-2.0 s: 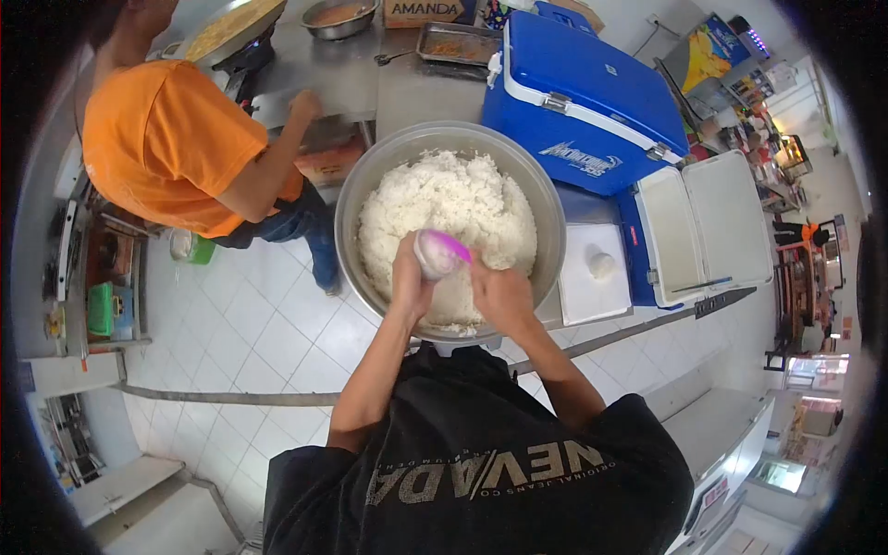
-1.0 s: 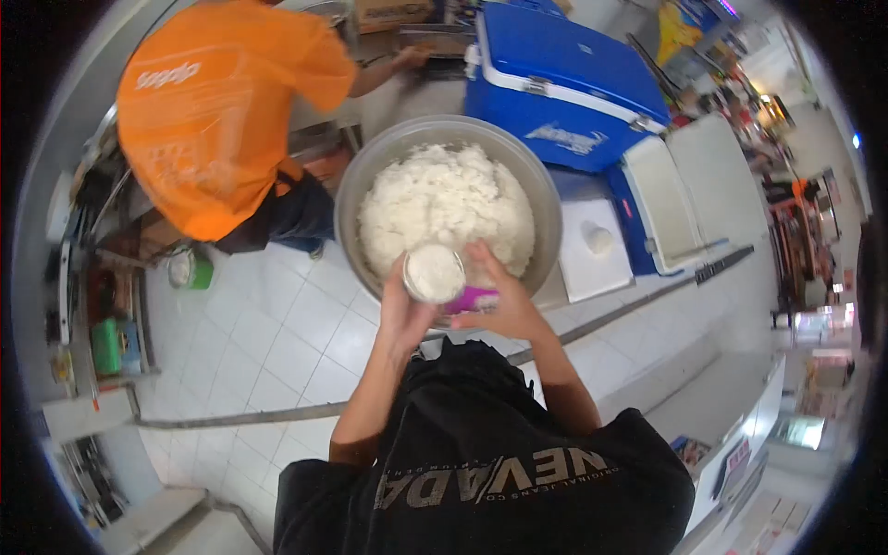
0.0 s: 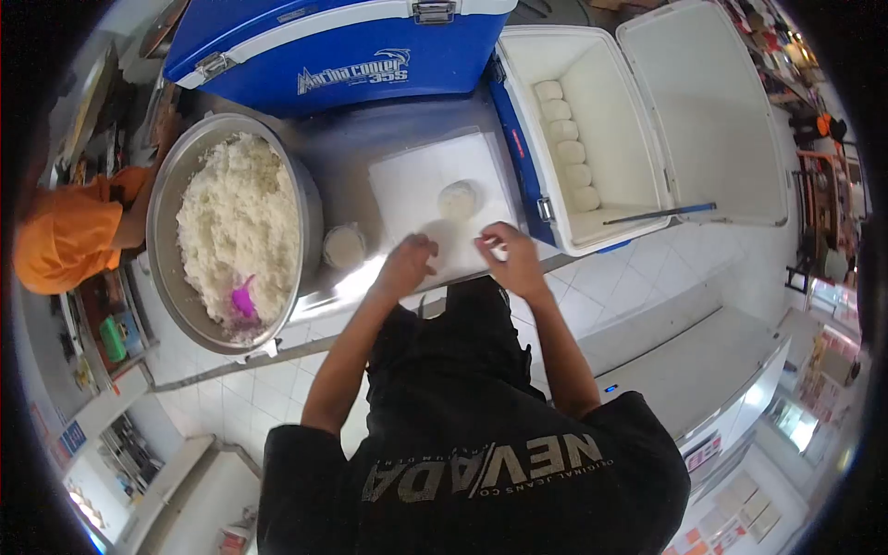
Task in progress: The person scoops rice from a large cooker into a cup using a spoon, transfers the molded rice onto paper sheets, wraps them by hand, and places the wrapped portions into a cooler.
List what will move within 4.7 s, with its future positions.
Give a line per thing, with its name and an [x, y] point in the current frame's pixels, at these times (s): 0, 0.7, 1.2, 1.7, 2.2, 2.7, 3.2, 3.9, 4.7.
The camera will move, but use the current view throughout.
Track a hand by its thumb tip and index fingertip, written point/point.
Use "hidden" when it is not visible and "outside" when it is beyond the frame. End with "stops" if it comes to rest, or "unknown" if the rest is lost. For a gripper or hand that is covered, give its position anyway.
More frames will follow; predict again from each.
molded rice portion: [459, 201] [459, 201] [459, 201] [459, 201] [458, 202] [455, 209] [455, 206] [482, 213] [527, 192]
white wrapping paper sheet: [444, 208] [447, 201] [445, 195] [445, 199] [446, 205] [451, 210] [455, 206] [482, 213] [527, 193]
left hand: [432, 272]/[431, 258] [432, 234]/[417, 207] [466, 235]/[467, 211] [457, 225]/[456, 201] [457, 233]/[452, 212] [433, 234]/[435, 215] [432, 209]/[431, 199] [460, 216]/[475, 211] [495, 199]/[493, 201]
right hand: [468, 249]/[477, 235] [479, 193]/[479, 188] [469, 164]/[470, 165] [453, 161]/[452, 151] [475, 211]/[470, 205] [482, 222]/[478, 206] [477, 201]/[473, 189] [476, 225]/[491, 192] [534, 191]/[522, 177]

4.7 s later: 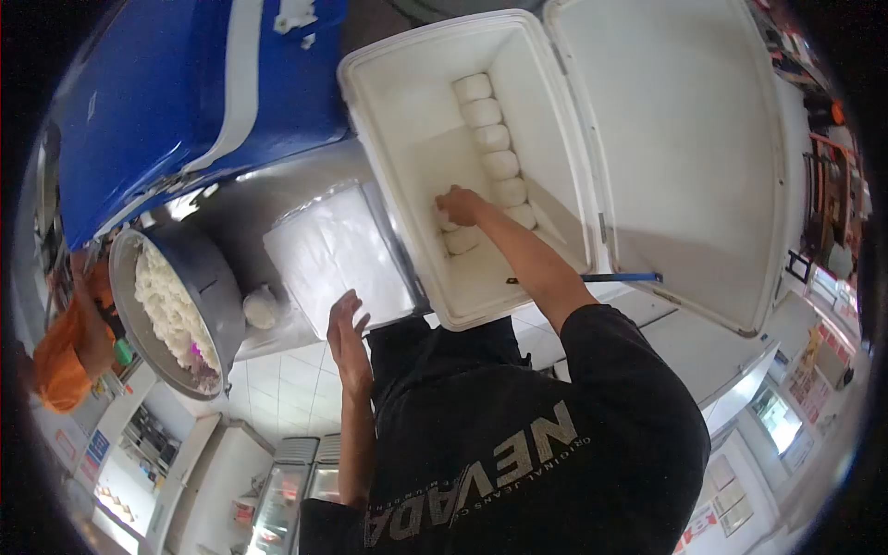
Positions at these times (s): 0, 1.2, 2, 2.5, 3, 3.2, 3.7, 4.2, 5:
purple plastic rice spoon: [198, 361] [198, 361] [198, 361] [193, 361] [177, 341] [187, 334] [182, 329] [208, 342] [167, 340]
small white cup: [261, 308] [333, 289] [266, 408] [210, 409] [192, 382] [191, 381] [186, 394] [195, 404] [169, 346]
molded rice portion: [258, 308] [329, 292] [328, 264] stops
left hand: [342, 305]/[353, 292] [328, 348]/[273, 323] [255, 446]/[231, 399] [189, 435]/[189, 417] [173, 403]/[176, 388] [173, 400]/[176, 385] [168, 414]/[172, 398] [179, 424]/[181, 408] [151, 359]/[155, 344]
right hand: [453, 217]/[440, 200] [311, 295]/[310, 285] [231, 423]/[229, 410] [183, 369]/[185, 366] [175, 360]/[175, 350] [182, 351]/[186, 347] [181, 354]/[178, 345] [192, 356]/[198, 356] [169, 378]/[159, 361]

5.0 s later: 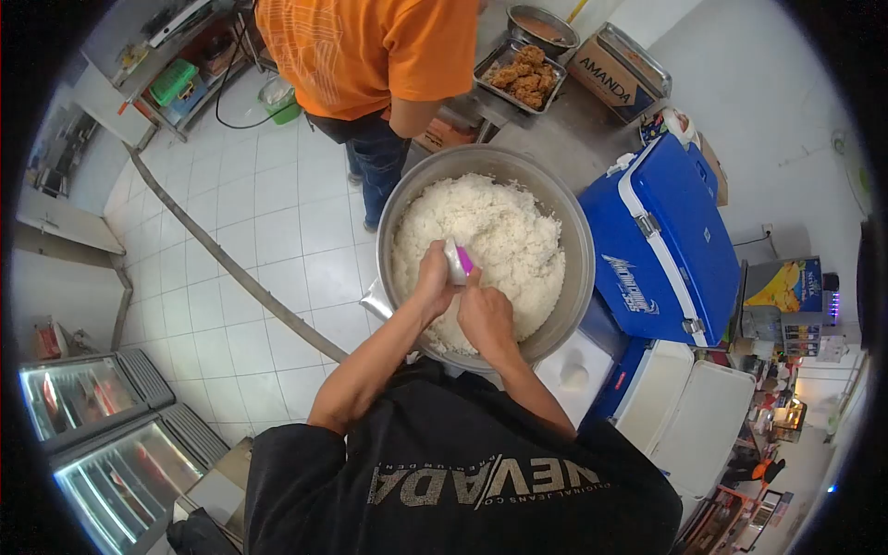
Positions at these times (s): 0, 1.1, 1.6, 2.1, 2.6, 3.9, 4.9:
purple plastic rice spoon: [465, 261] [486, 257] [501, 260] [476, 303] [457, 295] stops
small white cup: [452, 262] [436, 273] [463, 272] [449, 275] [599, 338] [593, 307] [593, 307]
molded rice portion: hidden hidden [465, 271] [450, 274] [601, 339] [594, 307] [594, 307]
left hand: [441, 239]/[461, 244] [413, 250]/[434, 248] [445, 250]/[468, 251] [433, 251]/[461, 250] [572, 391]/[573, 393] [553, 402]/[555, 394] [575, 412]/[591, 393]
right hand: [472, 295]/[482, 272] [504, 284]/[496, 270] [511, 295]/[506, 291] [491, 324]/[514, 303] [584, 346]/[627, 336] [582, 416]/[585, 409] [596, 372]/[596, 371]

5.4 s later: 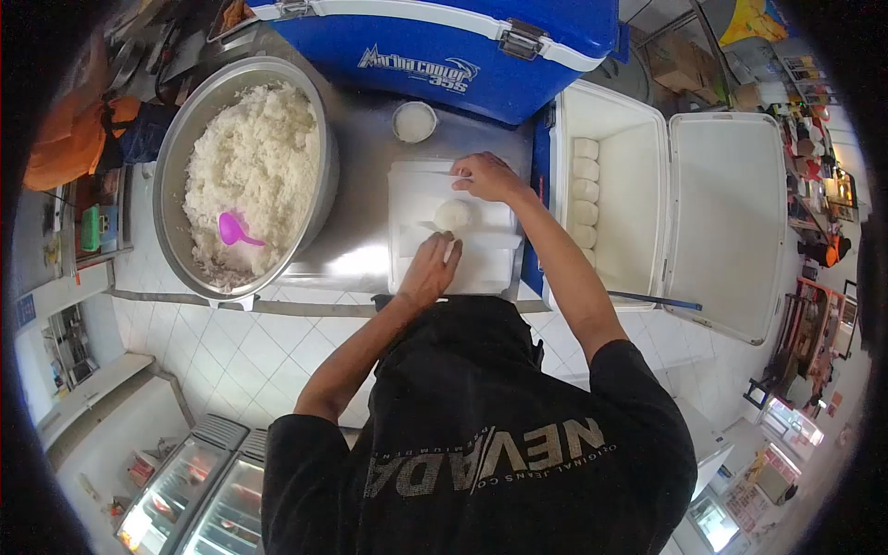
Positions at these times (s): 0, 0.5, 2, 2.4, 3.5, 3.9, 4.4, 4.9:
left hand: [457, 266]/[454, 237] [434, 221]/[430, 204] [454, 244]/[453, 219] [460, 245]/[455, 217] [439, 212]/[459, 188] [401, 256]/[399, 253] [435, 248]/[437, 233] [423, 214]/[421, 189]
right hand: [458, 189]/[457, 174] [467, 227]/[476, 213] [468, 190]/[468, 181] [463, 186]/[464, 171] [472, 245]/[466, 230] [471, 245]/[467, 231] [483, 243]/[480, 229] [488, 206]/[488, 197]

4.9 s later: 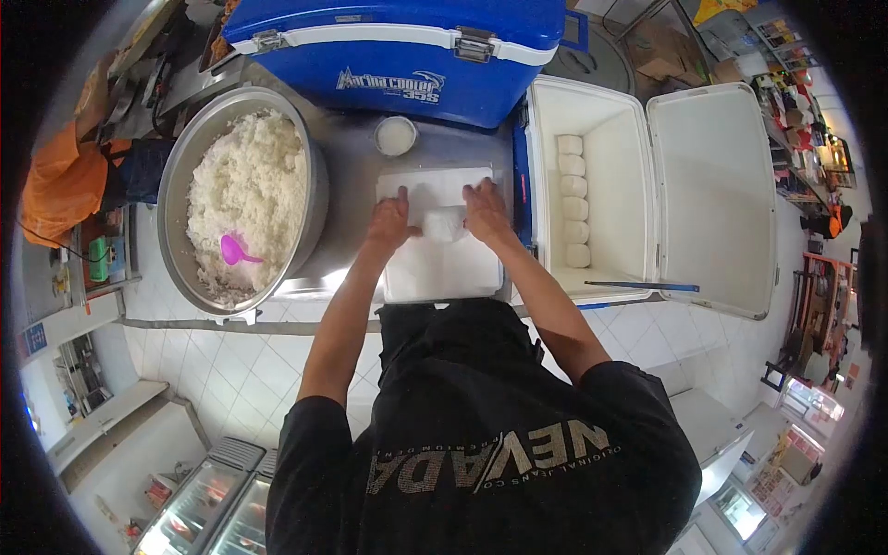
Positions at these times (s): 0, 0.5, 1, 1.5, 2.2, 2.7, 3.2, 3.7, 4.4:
small white cup: [395, 136] [395, 136] [395, 136] [395, 136] [395, 136] [396, 135] [420, 231] [441, 222] [283, 346]
molded rice portion: [443, 225] [433, 228] [454, 247] [592, 209] [550, 218] hidden hidden hidden hidden
molded rice portion: [395, 136] [395, 136] [395, 136] [395, 136] [395, 136] [397, 136] [424, 233] [433, 228] [444, 221]
white wrapping paper sheet: [443, 225] [435, 229] [454, 249] [587, 212] [550, 218] hidden hidden hidden hidden
left hand: [411, 223]/[407, 199] [427, 249]/[424, 230] [438, 244]/[457, 244] [539, 222]/[529, 209] [453, 239]/[441, 221] [434, 246]/[419, 213] [392, 209]/[421, 209] [457, 236]/[444, 209] [254, 347]/[274, 335]
right hand: [473, 209]/[472, 200] [434, 247]/[453, 218] [451, 269]/[469, 232] [590, 226]/[596, 199] [558, 161]/[559, 157] [370, 152]/[417, 114] [403, 249]/[444, 206] [503, 323]/[538, 305] [232, 274]/[234, 266]

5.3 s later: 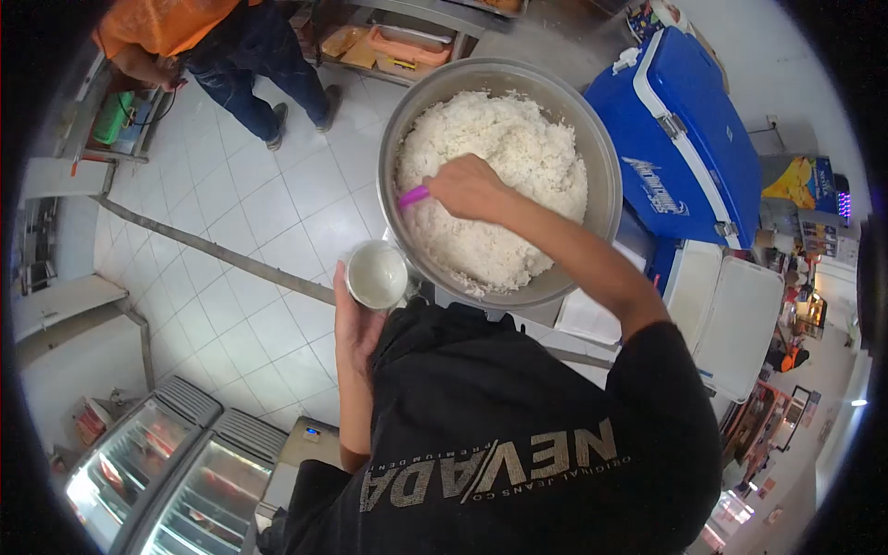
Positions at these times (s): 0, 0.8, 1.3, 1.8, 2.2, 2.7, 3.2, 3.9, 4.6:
purple plastic rice spoon: [413, 196] [417, 210] [462, 258] [455, 236] [468, 242] [496, 237] [450, 233] [510, 211] [497, 190]
small white cup: [377, 275] [377, 270] [350, 281] [367, 281] [340, 298] [329, 309] [331, 299] [368, 266] [478, 197]
left hand: [338, 264]/[373, 249] [338, 258]/[371, 241] [315, 273]/[342, 252] [328, 272]/[357, 253] [303, 296]/[324, 272] [290, 313]/[311, 285] [295, 298]/[316, 274] [320, 273]/[347, 243] [454, 171]/[477, 173]
right hand: [448, 192]/[446, 192] [454, 199]/[445, 194] [475, 236]/[472, 233] [479, 221]/[479, 219] [491, 232]/[494, 233] [505, 240]/[510, 241] [478, 228]/[470, 222] [512, 222]/[508, 230] [532, 234]/[532, 205]

